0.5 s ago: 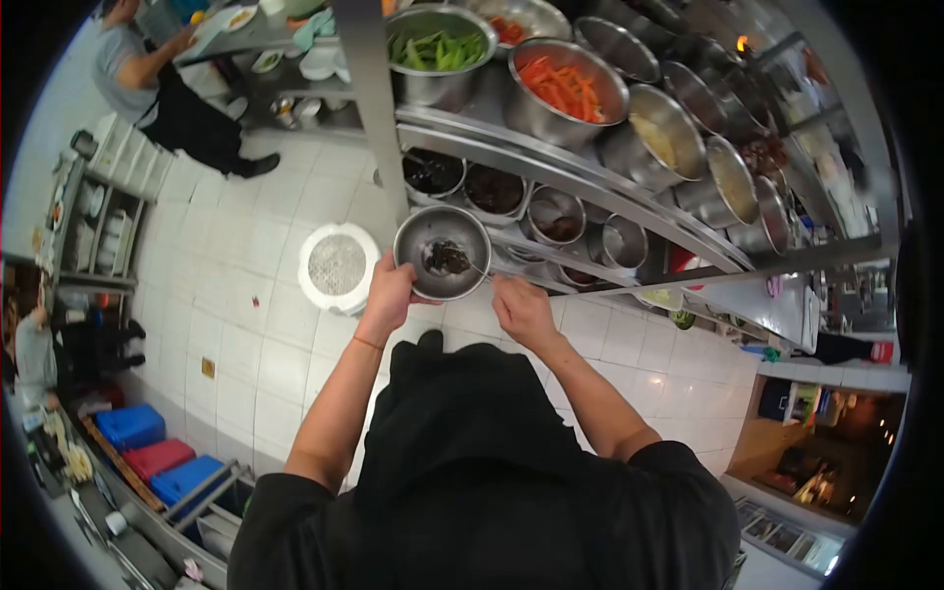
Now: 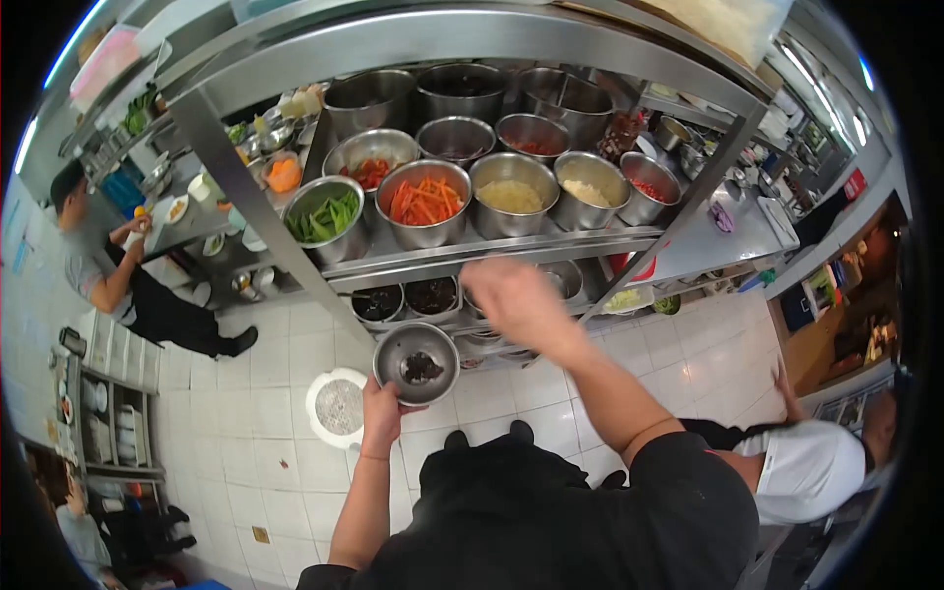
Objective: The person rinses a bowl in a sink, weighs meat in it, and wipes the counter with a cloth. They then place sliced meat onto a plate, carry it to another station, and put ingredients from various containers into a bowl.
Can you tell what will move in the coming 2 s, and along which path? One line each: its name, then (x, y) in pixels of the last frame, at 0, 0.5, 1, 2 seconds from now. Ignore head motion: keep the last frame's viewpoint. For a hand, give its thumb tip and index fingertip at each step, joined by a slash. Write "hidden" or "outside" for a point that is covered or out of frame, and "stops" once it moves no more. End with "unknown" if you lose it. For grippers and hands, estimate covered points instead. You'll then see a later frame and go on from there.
small steel mixing bowl: (416, 364) (475, 353) (634, 345) (741, 192)
pinch of pale yellow ginger strips: hidden (502, 168) (634, 352) (740, 195)
left hand: (399, 382)/(397, 356) (445, 377)/(443, 346) (604, 354)/(598, 335) (723, 218)/(719, 221)
right hand: (473, 281)/(470, 275) (526, 161)/(515, 153) (650, 319)/(652, 313) (760, 117)/(757, 107)

